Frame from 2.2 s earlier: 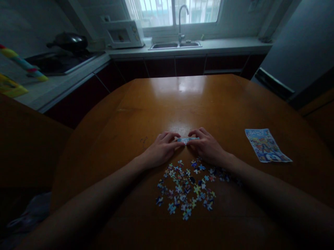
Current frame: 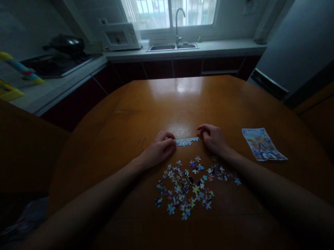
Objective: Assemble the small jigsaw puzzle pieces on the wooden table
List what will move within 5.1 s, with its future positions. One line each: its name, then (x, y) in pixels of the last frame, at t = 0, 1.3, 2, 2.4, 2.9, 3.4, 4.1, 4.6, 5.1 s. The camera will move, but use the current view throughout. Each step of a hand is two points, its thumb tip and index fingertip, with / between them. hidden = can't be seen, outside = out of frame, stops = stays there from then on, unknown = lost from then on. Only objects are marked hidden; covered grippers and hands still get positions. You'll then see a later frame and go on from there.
small blue jigsaw piece: (237, 181) (237, 181) (237, 181) (237, 181) (237, 181) (237, 181) (204, 144) (199, 135) (199, 134)
right hand: (204, 133)/(197, 131) (203, 133)/(197, 133) (203, 132)/(198, 131) (204, 131)/(198, 130) (227, 159)/(227, 161) (241, 184)/(240, 184) (206, 142)/(201, 141) (198, 136)/(193, 134) (200, 133)/(199, 132)

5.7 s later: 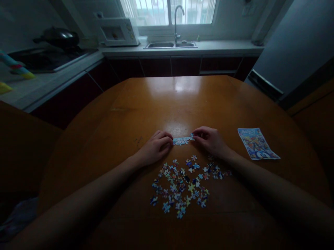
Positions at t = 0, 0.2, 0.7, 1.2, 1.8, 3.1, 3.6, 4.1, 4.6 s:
right hand: (193, 137)/(193, 136) (191, 142)/(191, 142) (192, 143)/(191, 143) (198, 135)/(195, 135) (195, 140)/(191, 145) stops

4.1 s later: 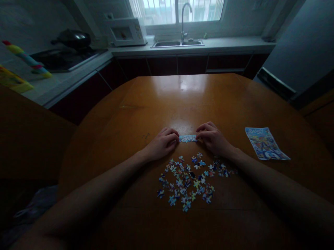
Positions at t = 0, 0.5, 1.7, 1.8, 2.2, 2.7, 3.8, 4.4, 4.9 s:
right hand: (201, 137)/(195, 142) (201, 137)/(196, 142) (205, 130)/(200, 131) (203, 131)/(200, 132) (199, 141)/(195, 135) (198, 141)/(194, 135) (198, 139)/(194, 135) (202, 130)/(198, 130) (206, 127)/(202, 129)

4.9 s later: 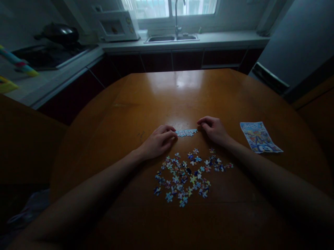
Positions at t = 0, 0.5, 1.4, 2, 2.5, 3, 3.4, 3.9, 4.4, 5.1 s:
small light-blue jigsaw piece: (202, 169) (202, 169) (202, 169) (202, 169) (202, 169) (202, 169) (202, 169) (198, 166) (194, 163) (197, 128)
right hand: (202, 124)/(198, 125) (202, 124)/(198, 125) (202, 125)/(198, 126) (202, 125)/(197, 126) (201, 126)/(197, 127) (201, 126)/(197, 127) (199, 127)/(197, 128) (203, 169)/(199, 173) (198, 162)/(193, 165) (199, 129)/(198, 126)

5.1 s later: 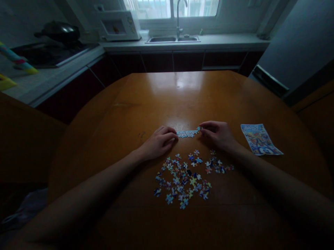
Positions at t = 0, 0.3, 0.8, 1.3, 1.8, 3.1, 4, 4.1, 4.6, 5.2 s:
left hand: (174, 141)/(179, 141) (174, 141)/(179, 141) (174, 141)/(179, 141) (174, 141)/(179, 141) (175, 141)/(179, 141) (170, 139)/(176, 141) (169, 141)/(179, 138) stops
right hand: (200, 130)/(199, 127) (199, 134)/(198, 133) (198, 136)/(196, 135) (203, 130)/(199, 131) (203, 131)/(198, 134) (199, 135)/(195, 132) (200, 133)/(196, 132) (200, 133)/(196, 133) (201, 132)/(199, 135) (199, 132)/(196, 135)

